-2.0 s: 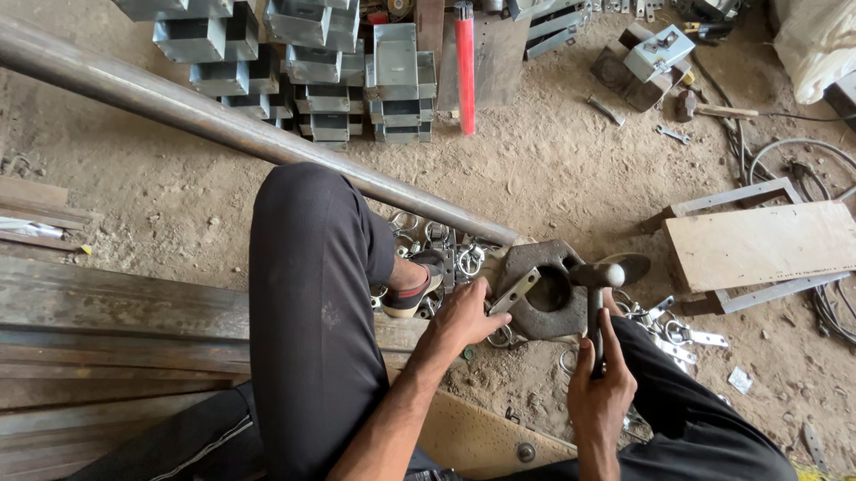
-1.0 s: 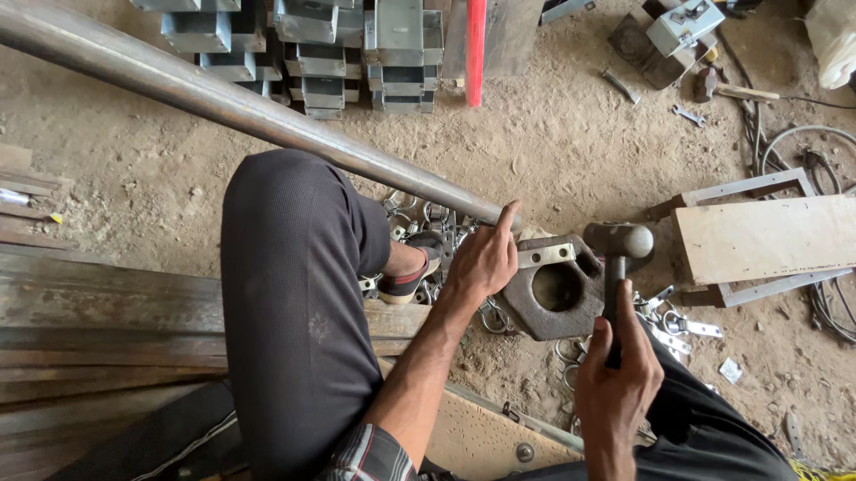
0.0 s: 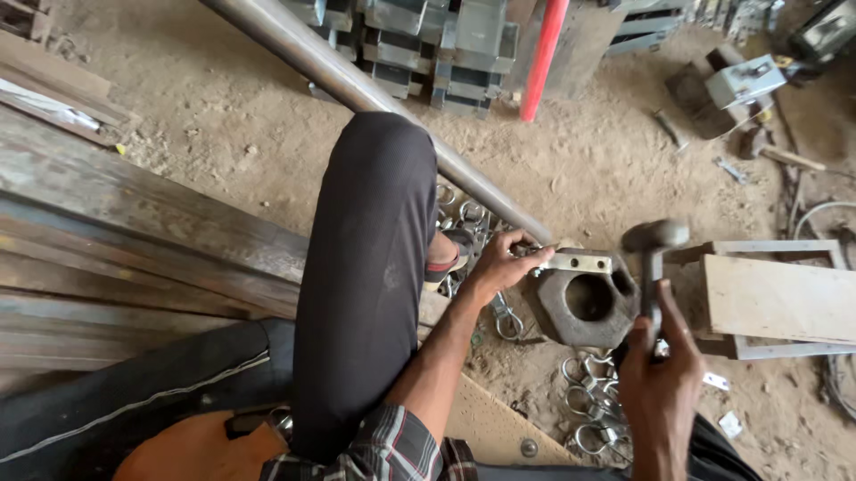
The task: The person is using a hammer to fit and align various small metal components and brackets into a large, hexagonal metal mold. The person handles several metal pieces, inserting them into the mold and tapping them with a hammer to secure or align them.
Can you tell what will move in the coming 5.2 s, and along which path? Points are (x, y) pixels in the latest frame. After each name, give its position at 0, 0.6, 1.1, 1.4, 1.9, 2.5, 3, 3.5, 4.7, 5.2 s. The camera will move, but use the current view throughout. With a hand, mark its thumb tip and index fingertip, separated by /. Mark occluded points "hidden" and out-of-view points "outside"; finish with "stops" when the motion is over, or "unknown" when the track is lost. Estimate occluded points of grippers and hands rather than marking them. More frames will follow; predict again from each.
ball-peen hammer: (651, 273) (615, 295) (669, 299) (624, 288) (604, 299) (592, 288) (618, 295) (614, 304) (682, 394) (625, 425)
metal bracket with ring clamp: (559, 261) (553, 261) (553, 261) (553, 261) (548, 263) (548, 259) (546, 258) (548, 260) (545, 260) (531, 259)
left hand: (550, 255)/(539, 251) (549, 250)/(541, 245) (538, 248)/(536, 253) (543, 249)/(538, 254) (542, 247)/(536, 248) (546, 244)/(539, 246) (536, 244)/(526, 244) (538, 247)/(525, 243) (516, 255)/(515, 282) (515, 263)/(521, 288)
right hand: (644, 321)/(665, 285) (601, 335)/(627, 299) (639, 341)/(677, 315) (613, 330)/(638, 297) (594, 336)/(615, 305) (580, 329)/(599, 292) (608, 334)/(633, 305) (597, 341)/(618, 307) (663, 400)/(653, 393) (627, 428)/(618, 429)

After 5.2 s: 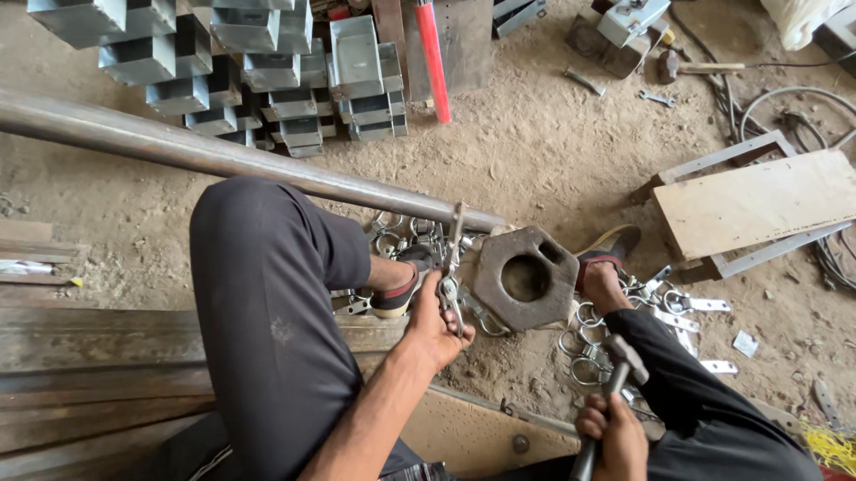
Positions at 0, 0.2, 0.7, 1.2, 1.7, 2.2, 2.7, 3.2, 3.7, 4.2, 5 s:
ball-peen hammer: (613, 389) (579, 367) (595, 353) (606, 277) (619, 273) (620, 284) (642, 292) (609, 284) (594, 284) (515, 287) (587, 264)
metal bracket with ring clamp: (453, 265) (473, 272) (471, 282) (494, 300) (511, 300) (500, 294) (492, 277) (487, 277) (482, 281) stops
left hand: (441, 273)/(452, 294) (455, 280)/(460, 305) (458, 292)/(465, 312) (475, 315)/(480, 331) (486, 311)/(489, 320) (481, 302)/(490, 310) (479, 291)/(477, 295) (486, 302)/(474, 294) (486, 301)/(475, 302) (487, 304)/(475, 298) (490, 304)/(483, 306)
right hand: (615, 392)/(607, 394) (585, 392)/(576, 382) (602, 353)/(588, 347) (568, 275)/(585, 277) (581, 277)/(598, 268) (586, 289)/(597, 280) (627, 290)/(617, 298) (596, 317)/(629, 287) (572, 311)/(598, 283) (521, 327)/(522, 287) (573, 299)/(605, 264)

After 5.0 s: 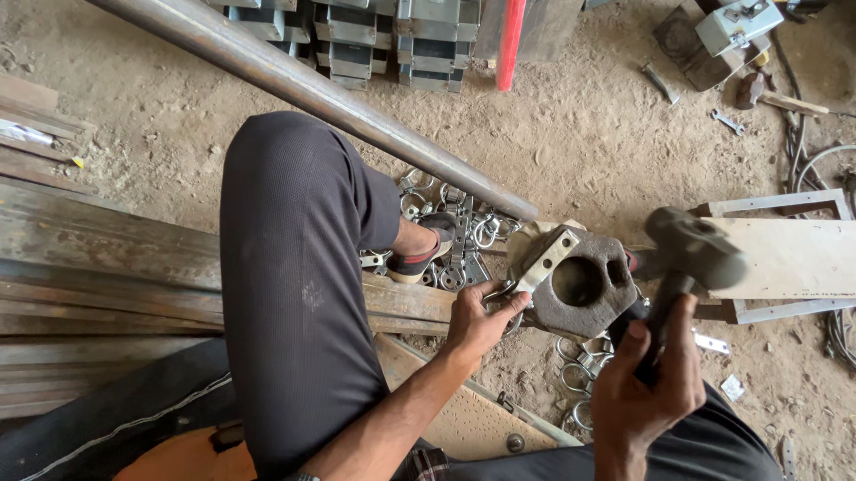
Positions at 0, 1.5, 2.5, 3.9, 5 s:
ball-peen hammer: (671, 291) (591, 279) (598, 280) (592, 277) (598, 273)
left hand: (529, 298)/(517, 298) (535, 298)/(522, 296) (451, 279)/(431, 240) (452, 253)/(437, 255) (415, 247)/(428, 247)
right hand: (645, 324)/(693, 297) (578, 316)/(599, 277) (583, 317)/(606, 278) (579, 318)/(599, 282) (585, 317)/(608, 276)

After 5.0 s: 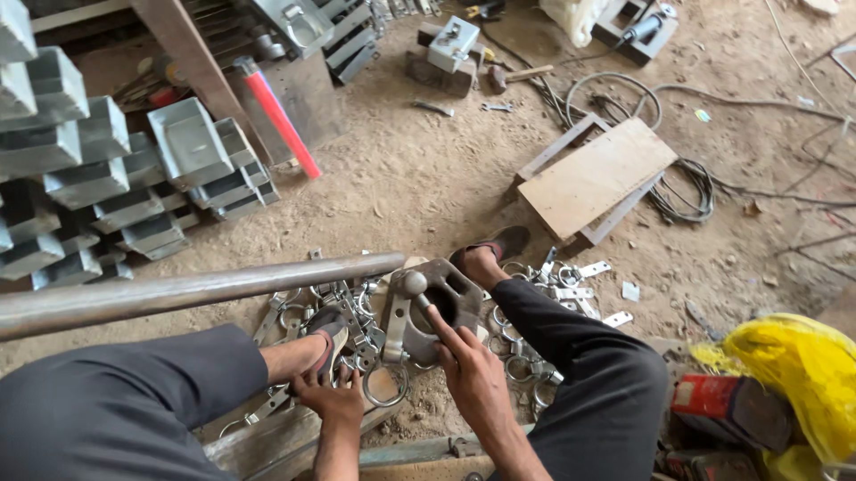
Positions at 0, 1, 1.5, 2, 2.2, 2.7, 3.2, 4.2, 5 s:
ball-peen hammer: (427, 307) (416, 303) (415, 302) (414, 300) (422, 298) (417, 300) (436, 309) (437, 310) (459, 342)
left hand: (291, 370)/(310, 358) (339, 339)/(373, 325) (344, 349)/(380, 330) (327, 355)/(368, 344) (356, 343)/(378, 344) (382, 344)/(374, 342) (361, 342)/(345, 328) (347, 322)/(360, 328) (314, 220)/(291, 214)
right hand: (439, 349)/(434, 306) (435, 344)/(427, 299) (428, 344)/(422, 301) (429, 340)/(423, 297) (440, 342)/(432, 305) (436, 342)/(428, 295) (447, 342)/(448, 300) (453, 331)/(498, 292) (390, 440)/(372, 390)

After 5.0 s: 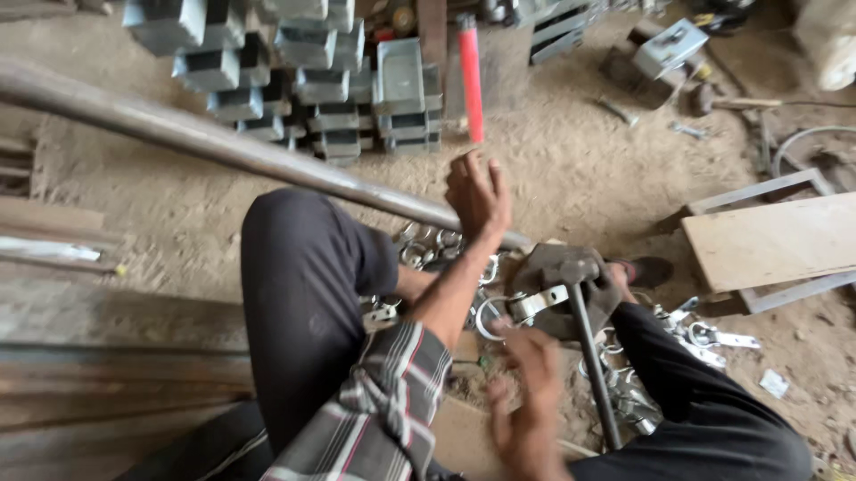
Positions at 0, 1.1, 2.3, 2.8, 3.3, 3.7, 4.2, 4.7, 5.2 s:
ball-peen hammer: (584, 327) (584, 327) (584, 327) (577, 292) (574, 298) (560, 296) (593, 293) (528, 298) (545, 295)
metal bracket with ring clamp: (526, 306) (526, 306) (526, 306) (526, 306) (519, 299) (500, 293) stops
left hand: (488, 166)/(469, 154) (486, 199)/(476, 167) (709, 440)/(757, 411) (516, 282)/(493, 255) (481, 310)/(496, 310) (484, 311)/(475, 313) (483, 304)/(472, 311) stops
right hand: (503, 380)/(505, 329) (481, 363)/(484, 321) (666, 317)/(681, 300) (600, 326)/(590, 336) (601, 333)/(574, 361) (576, 329)/(579, 352) (600, 331)/(608, 354) (549, 335)/(563, 339) (556, 333)/(564, 350)

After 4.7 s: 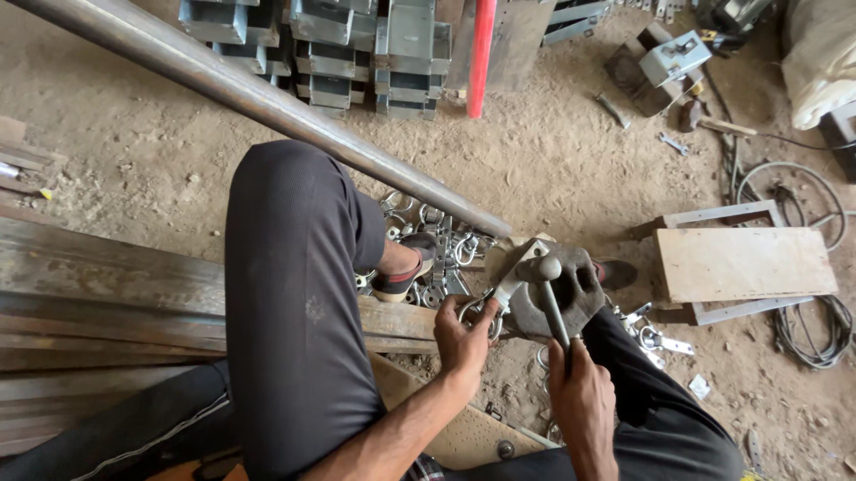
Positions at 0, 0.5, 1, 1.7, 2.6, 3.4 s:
ball-peen hammer: (554, 307) (583, 307) (588, 313) (602, 297) outside (841, 319)
metal bracket with ring clamp: (506, 287) (509, 292) (502, 287) (507, 289) (491, 278) (490, 309)
right hand: (558, 343)/(569, 347) (570, 343)/(572, 360) (583, 346)/(572, 371) (561, 335)/(562, 352) (625, 303)/(640, 312) (598, 306)/(604, 324)

